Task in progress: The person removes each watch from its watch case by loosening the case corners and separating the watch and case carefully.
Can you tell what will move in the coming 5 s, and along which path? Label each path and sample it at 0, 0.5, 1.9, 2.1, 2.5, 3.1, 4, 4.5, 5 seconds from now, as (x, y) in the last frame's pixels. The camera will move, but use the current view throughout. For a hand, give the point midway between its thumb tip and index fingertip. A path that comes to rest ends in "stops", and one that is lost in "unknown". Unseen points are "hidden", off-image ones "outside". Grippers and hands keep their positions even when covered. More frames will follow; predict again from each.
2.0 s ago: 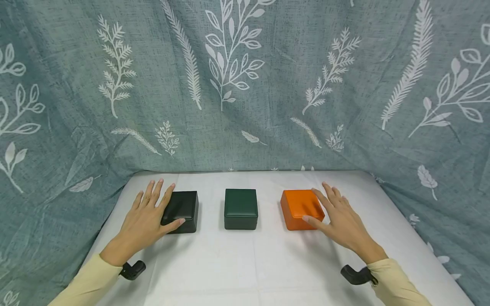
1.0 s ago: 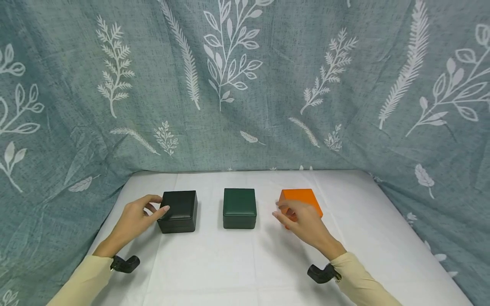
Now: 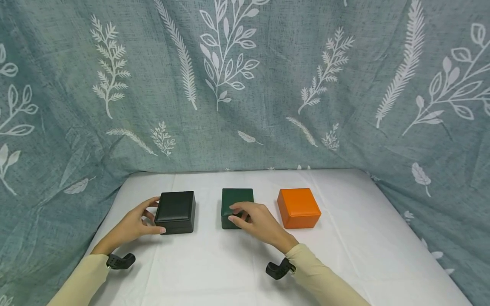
right hand: (235, 211) (221, 214) (198, 210) (195, 210) (190, 209) (188, 209) (188, 207) (188, 204) (188, 200)

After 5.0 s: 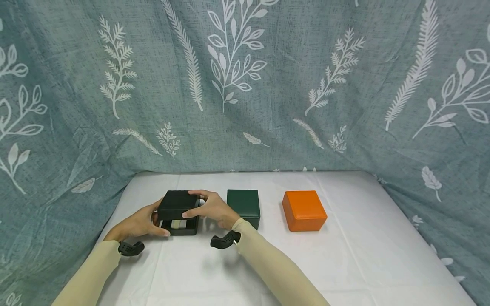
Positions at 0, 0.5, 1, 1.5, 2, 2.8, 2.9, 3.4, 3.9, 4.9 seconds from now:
right hand: (193, 201) (194, 196) (195, 192) (195, 189) (197, 187) (200, 182) (200, 180) (202, 177) (203, 176) (204, 188)

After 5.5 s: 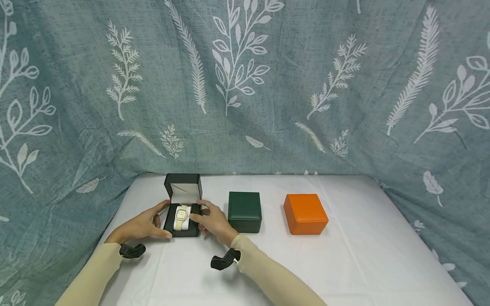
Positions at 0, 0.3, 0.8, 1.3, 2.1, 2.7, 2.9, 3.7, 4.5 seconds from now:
left hand: (179, 214) (179, 214) (179, 214) (180, 214) (184, 213) (187, 214) stops
right hand: (201, 205) (201, 210) (201, 213) stops

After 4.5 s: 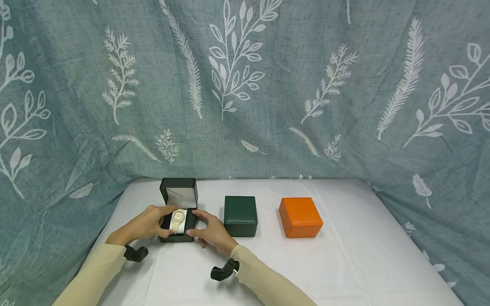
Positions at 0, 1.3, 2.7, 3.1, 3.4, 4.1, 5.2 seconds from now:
right hand: (197, 219) (197, 219) (184, 219) stops

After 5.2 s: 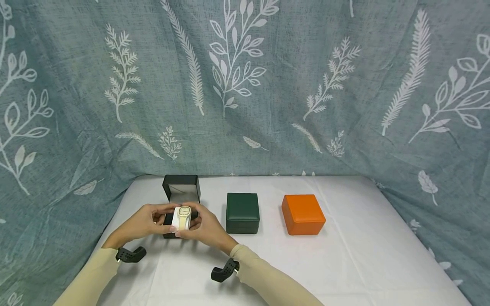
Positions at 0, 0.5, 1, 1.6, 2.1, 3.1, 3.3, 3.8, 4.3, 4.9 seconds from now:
gold wristwatch: (184, 217) (184, 217) (185, 217) (185, 218) (185, 219) (189, 222) (188, 223) (185, 229) (181, 236) (178, 242)
right hand: (188, 216) (189, 216) (190, 217) (190, 218) (190, 219) (193, 221) (193, 223) (189, 229) (186, 236) (183, 243)

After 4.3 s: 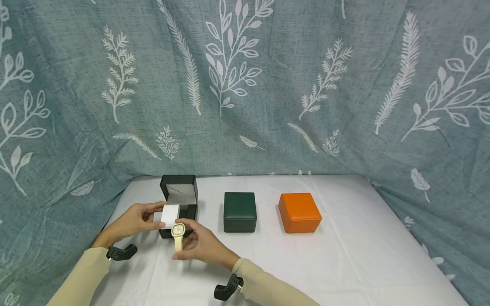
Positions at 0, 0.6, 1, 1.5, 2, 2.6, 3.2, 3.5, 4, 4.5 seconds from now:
gold wristwatch: (178, 235) (176, 241) (173, 246) (172, 251) (172, 253) (171, 253) (170, 254) stops
right hand: (183, 235) (181, 241) (179, 245) (179, 249) (178, 251) (175, 254) (178, 251) (177, 250) (176, 249) (181, 249)

